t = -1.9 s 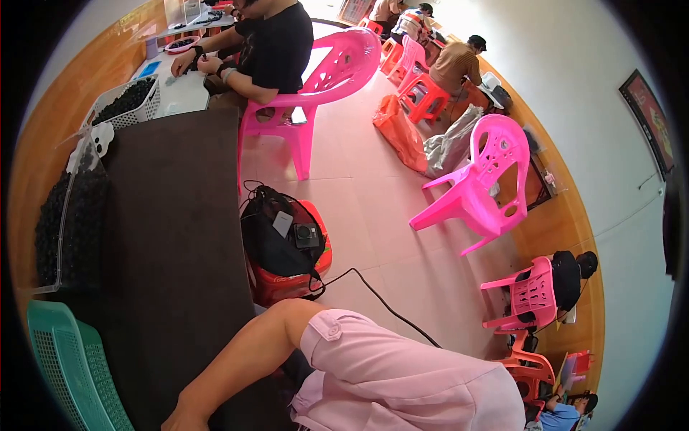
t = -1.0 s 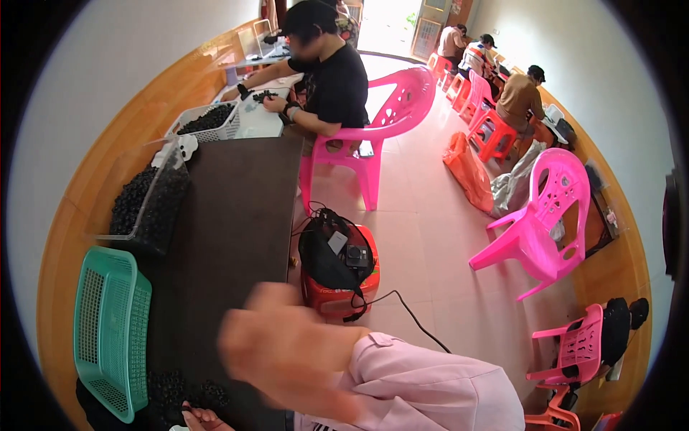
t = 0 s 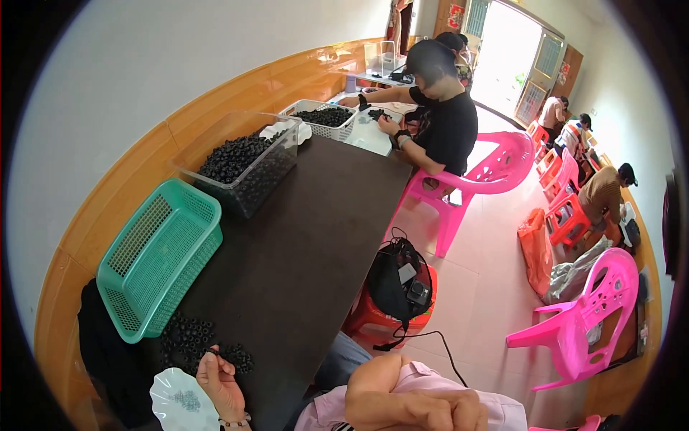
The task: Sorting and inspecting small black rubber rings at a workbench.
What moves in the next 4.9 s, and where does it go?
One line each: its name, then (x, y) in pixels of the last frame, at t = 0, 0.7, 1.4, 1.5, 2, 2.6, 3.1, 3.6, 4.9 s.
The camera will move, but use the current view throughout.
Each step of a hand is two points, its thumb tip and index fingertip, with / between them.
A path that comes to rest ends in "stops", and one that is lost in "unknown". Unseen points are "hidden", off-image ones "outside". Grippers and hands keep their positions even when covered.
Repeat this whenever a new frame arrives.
small black ring cap: (214, 350) (205, 357) (214, 352) (214, 355) (216, 360) (219, 357) (223, 356) (227, 359) (237, 361)
left hand: (208, 354)/(213, 346) (200, 361)/(205, 353) (212, 359)/(217, 348) (212, 362)/(217, 350) (217, 366)/(220, 353) (219, 364)/(223, 352) (222, 361)/(232, 361) (224, 362)/(235, 365) (235, 365)/(246, 367)
right hand: outside outside (229, 372)/(227, 350) (228, 361)/(223, 343) (227, 363)/(222, 350) (226, 359)/(226, 351) (233, 357)/(228, 351) (232, 358)/(228, 354) (240, 364)/(230, 361)

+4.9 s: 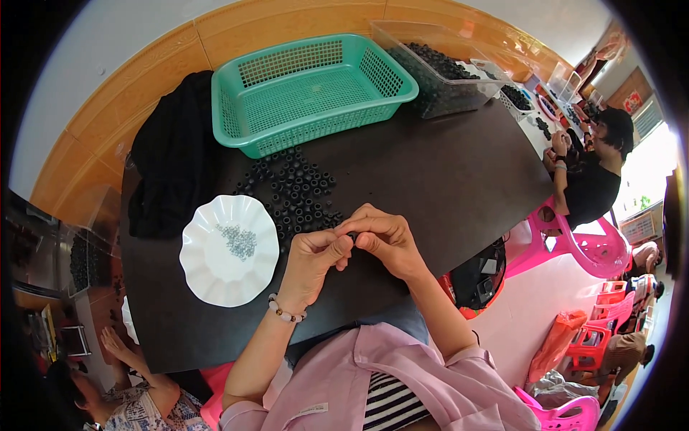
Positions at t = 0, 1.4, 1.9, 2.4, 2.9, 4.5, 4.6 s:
small black ring cap: (351, 236) hidden (368, 252) hidden hidden hidden hidden
left hand: (346, 239)/(350, 248) (336, 233)/(345, 252) (362, 245)/(368, 260) (253, 212)/(281, 231) (267, 213)/(292, 232) (325, 216)/(336, 215) (324, 216)/(335, 215)
right hand: (359, 241)/(342, 231) (490, 377)/(452, 370) (368, 264)/(370, 240) (432, 104)/(430, 101) (455, 67)/(462, 62) (342, 205)/(332, 198) (342, 206)/(332, 199)

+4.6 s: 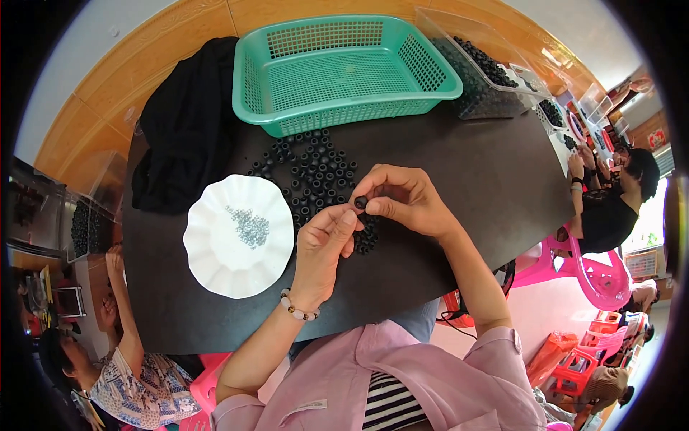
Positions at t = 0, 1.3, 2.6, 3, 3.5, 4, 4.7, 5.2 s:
small black ring cap: (361, 203) (343, 213) (345, 212) (355, 215) (361, 219) (365, 215) hidden hidden
left hand: (348, 213)/(359, 212) (332, 214)/(343, 218) (337, 216)/(339, 219) (341, 216)/(354, 221) (344, 215)/(358, 219) (355, 215)/(370, 214) (363, 220)/(370, 214) (338, 205)/(341, 208)
right hand: (369, 205)/(359, 195) (352, 225)/(344, 206) (360, 226)/(353, 209) (366, 224)/(360, 205) (370, 228)/(368, 210) (374, 238)/(369, 207) (280, 231)/(292, 227) (233, 211)/(245, 186)

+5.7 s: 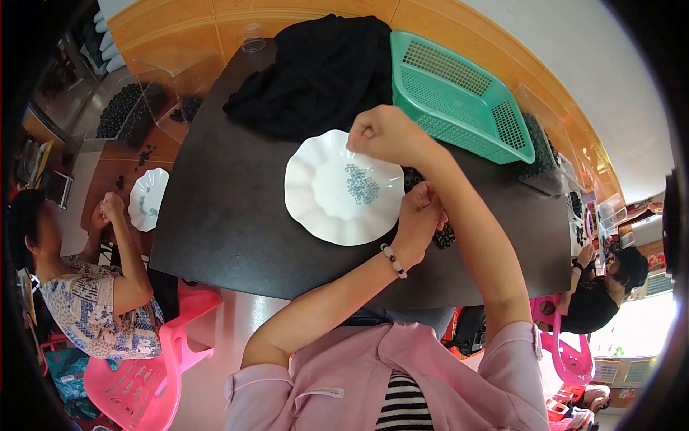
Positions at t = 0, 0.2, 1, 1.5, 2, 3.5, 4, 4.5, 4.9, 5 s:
small black ring cap: hidden hidden (465, 210) (453, 198) (441, 187) (459, 212) (460, 215) (467, 224) (471, 234) (471, 234)
left hand: (445, 195)/(449, 194) (444, 188)/(448, 187) (458, 206)/(463, 208) (454, 203)/(459, 211) (431, 180)/(444, 190) (452, 206)/(457, 214) (453, 209)/(456, 218) (461, 219)/(459, 223) (465, 230)/(459, 238) (464, 230)/(459, 237)
right hand: (359, 150)/(364, 146) (415, 139)/(415, 139) (474, 211)/(474, 205) (464, 209)/(463, 200) (465, 228)/(466, 218) (476, 219)/(476, 212) (472, 222)/(473, 214) (473, 230)/(471, 216) (477, 243)/(463, 223) (478, 241)/(462, 222)

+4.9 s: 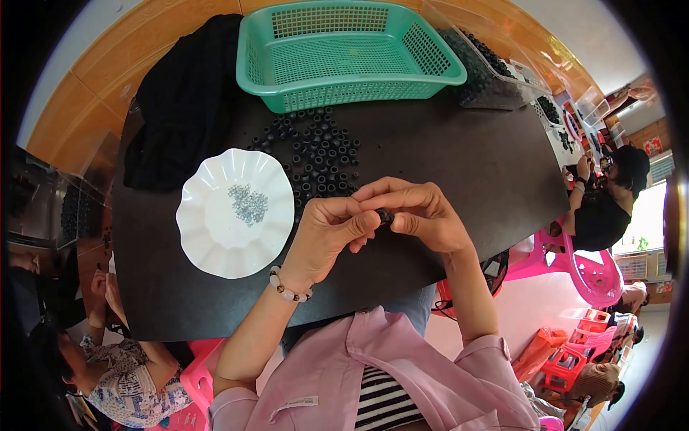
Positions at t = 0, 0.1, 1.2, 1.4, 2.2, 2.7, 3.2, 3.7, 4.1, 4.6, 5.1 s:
small black ring cap: (383, 217) (384, 216) (390, 214) (385, 204) hidden hidden (356, 186) (361, 189) (360, 184) (360, 179) (507, 49)
left hand: (373, 214)/(373, 223) (372, 215)/(374, 222) (384, 221)/(384, 218) (381, 208)/(382, 211) (360, 170)/(371, 177) (368, 176)/(372, 186) (344, 185)/(351, 192) (349, 191)/(356, 200) (348, 186)/(356, 193) (344, 183)/(357, 195) (294, 173)/(318, 191)
right hand: (392, 228)/(367, 206) (393, 224)/(366, 206) (394, 220)/(375, 205) (390, 206)/(370, 194) (375, 174)/(346, 166) (377, 181)/(356, 170) (367, 203)/(343, 160) (371, 200)/(345, 183) (360, 197)/(345, 180) (361, 194)/(358, 173) (504, 50)/(505, 44)

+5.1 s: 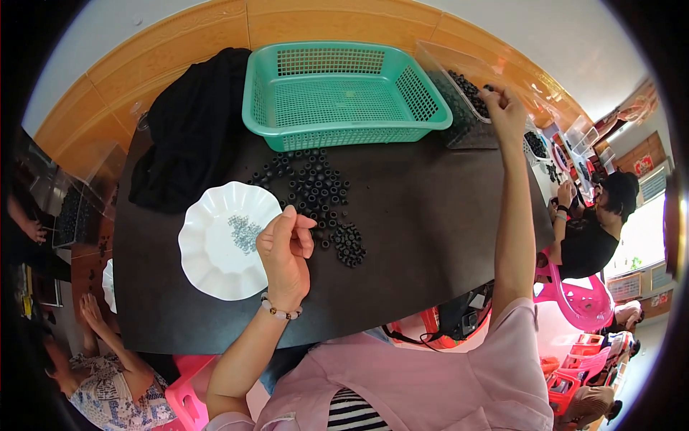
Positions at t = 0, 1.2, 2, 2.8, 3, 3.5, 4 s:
small black ring cap: hidden hidden (348, 213) (339, 221) (333, 215) (291, 308) (274, 308)
left hand: (288, 210)/(309, 227) (303, 219)/(320, 240) (329, 217)/(345, 216) (327, 219)/(346, 220) (320, 221)/(336, 215) (297, 313)/(293, 304) (279, 312)/(275, 302)
right hand: (485, 91)/(486, 84) (355, 204)/(345, 195) (353, 221)/(346, 206) (358, 223)/(352, 206) (349, 207)/(343, 197) (272, 228)/(259, 222) (261, 221)/(255, 218)

